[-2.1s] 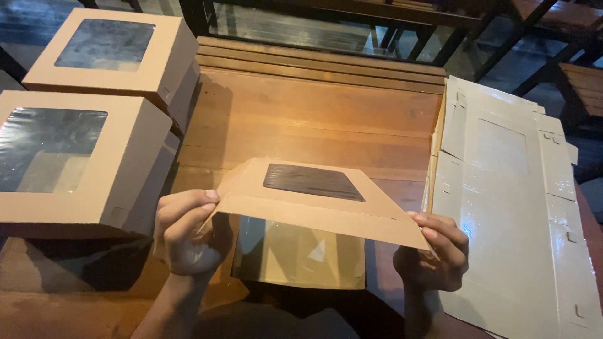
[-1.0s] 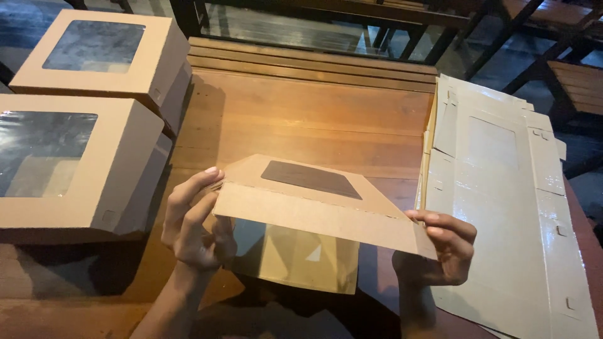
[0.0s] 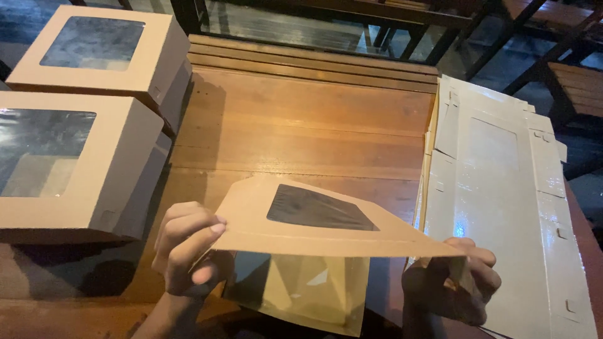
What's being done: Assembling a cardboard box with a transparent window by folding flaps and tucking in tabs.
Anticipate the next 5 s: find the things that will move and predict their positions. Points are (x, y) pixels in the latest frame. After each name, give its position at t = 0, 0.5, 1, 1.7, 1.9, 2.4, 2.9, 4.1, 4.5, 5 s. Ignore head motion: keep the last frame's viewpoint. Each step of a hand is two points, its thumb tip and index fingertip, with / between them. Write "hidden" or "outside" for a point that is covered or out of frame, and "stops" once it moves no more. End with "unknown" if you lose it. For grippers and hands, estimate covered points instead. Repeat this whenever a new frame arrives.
brown cardboard box with window: (311, 240) (313, 230) (310, 220) (290, 190) (289, 184) (271, 170) (274, 160) (279, 164) (279, 164) (283, 161)
left hand: (201, 280)/(215, 230) (234, 226)/(223, 224) (216, 244)/(228, 224) (237, 186)/(229, 169) (268, 204)/(258, 202) (300, 229)/(291, 211) (302, 224)/(289, 214) (300, 231)/(283, 218) (298, 229)/(282, 219) (304, 224)/(280, 209)
right hand: (442, 245)/(449, 261) (436, 234)/(462, 257) (411, 239)/(408, 241) (346, 232)/(344, 233) (349, 231)/(336, 226) (312, 225)/(322, 212) (325, 217)/(320, 205) (323, 221)/(318, 216) (323, 223)/(315, 216) (328, 218)/(318, 211)

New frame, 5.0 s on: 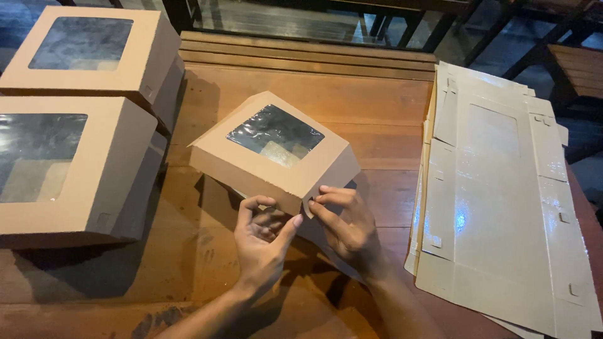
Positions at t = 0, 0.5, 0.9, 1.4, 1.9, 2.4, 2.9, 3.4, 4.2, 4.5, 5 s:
brown cardboard box with window: (275, 155) (273, 155) (277, 159) (284, 164) (272, 159) (264, 165) (277, 170) (276, 168) (275, 165) (271, 169) (270, 168)
left hand: (299, 218)/(275, 204) (299, 219)/(275, 207) (305, 225)/(278, 218) (317, 238)/(316, 220) (312, 229)/(311, 218) (286, 223)/(284, 218) (286, 226)/(284, 220) (278, 225)/(278, 218) (277, 220)/(280, 217) (292, 233)/(280, 224) (282, 224)/(280, 234)
right hand: (323, 211)/(312, 204) (321, 217)/(312, 208) (316, 217)/(321, 213) (329, 220)/(329, 215) (308, 228)/(307, 215) (297, 227)/(322, 191) (303, 219)/(324, 191) (297, 222)/(317, 195) (304, 221)/(317, 192) (303, 228)/(316, 194) (309, 222)/(317, 192)

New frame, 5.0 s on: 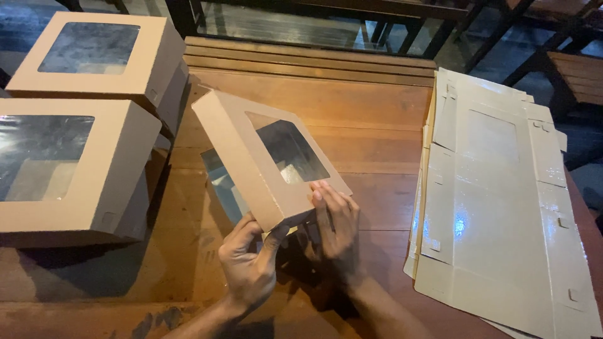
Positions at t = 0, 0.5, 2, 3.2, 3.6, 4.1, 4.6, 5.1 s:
brown cardboard box with window: (271, 169) (274, 174) (333, 212) (346, 192) (359, 183) (351, 183) stops
left hand: (283, 225)/(281, 235) (299, 237)/(297, 206) (273, 227)/(258, 198) (298, 235)/(307, 224) (331, 202)/(332, 197) (305, 215)/(311, 211) (300, 223)/(306, 216) (305, 229)/(308, 222)
right hand: (309, 223)/(317, 193) (341, 212)/(349, 182) (399, 177)/(425, 174) (335, 231)/(345, 227) (349, 211)/(364, 192) (324, 218)/(337, 211) (324, 229)/(342, 216) (321, 226)/(342, 216)

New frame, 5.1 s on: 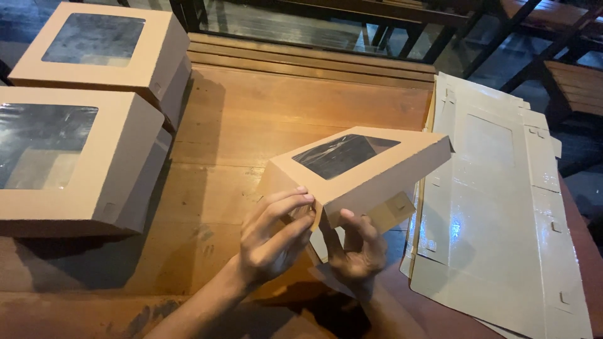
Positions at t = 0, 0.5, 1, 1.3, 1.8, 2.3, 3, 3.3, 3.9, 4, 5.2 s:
brown cardboard box with window: (351, 184) (348, 183) (348, 183) (347, 183) (348, 186) (345, 189) (344, 191) (344, 192) (351, 196) stops
left hand: (308, 224)/(312, 218) (308, 226)/(313, 217) (306, 226)/(314, 214) (308, 227)/(315, 216) (302, 221)/(309, 211) (304, 232)/(305, 222) (300, 238)/(307, 229) (300, 226)/(305, 228) (302, 229)/(309, 227) (304, 231)/(305, 230) (309, 238)/(315, 233)
right hand: (322, 223)/(344, 214) (329, 229)/(351, 213) (328, 230)/(350, 215) (332, 227)/(352, 213) (320, 236)/(351, 216) (319, 231)/(342, 225) (323, 235)/(348, 221) (326, 240)/(347, 224) (322, 239)/(352, 235) (324, 242)/(351, 235) (324, 275)/(353, 228)

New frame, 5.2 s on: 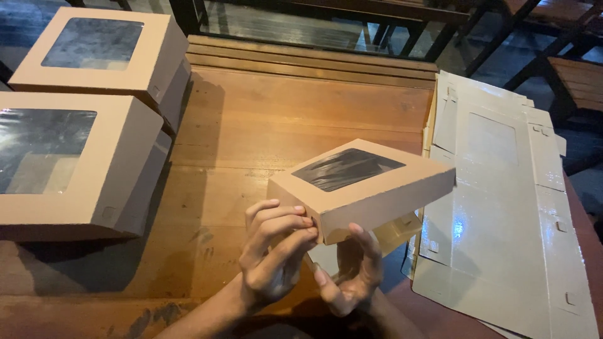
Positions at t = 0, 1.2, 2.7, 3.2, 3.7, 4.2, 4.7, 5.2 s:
brown cardboard box with window: (353, 198) (308, 222) (295, 230) (294, 231) (292, 231) (291, 229) (292, 209) (299, 197)
left hand: (307, 240)/(313, 235) (222, 188)/(204, 190) (208, 197)/(183, 201) (195, 191)/(187, 198) (212, 201)/(188, 200) (213, 183)/(191, 185) (220, 167)/(198, 145) (237, 166)/(238, 170)
right hand: (324, 276)/(352, 229) (401, 265)/(423, 274) (337, 202)/(337, 187) (338, 202)/(337, 189) (339, 200)/(337, 192) (340, 200)/(338, 189) (357, 186)/(348, 190) (373, 177)/(362, 191)

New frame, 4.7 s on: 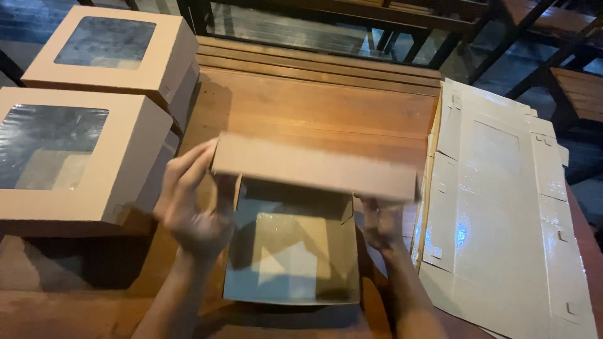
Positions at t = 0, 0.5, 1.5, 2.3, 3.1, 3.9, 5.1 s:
brown cardboard box with window: (301, 212) (307, 200) (312, 208) (325, 156) (326, 153) (325, 149) (314, 140)
left hand: (236, 169)/(215, 147) (247, 167)/(247, 172) (248, 197)/(259, 153) (249, 180)/(261, 142) (264, 186)/(278, 149) (270, 186)/(277, 152) (251, 169)/(254, 162)
right hand: (364, 191)/(355, 194) (381, 182)/(369, 195) (369, 202)/(378, 166) (380, 209)/(391, 154) (368, 207)/(375, 165) (368, 203)/(379, 168) (363, 192)/(369, 160)

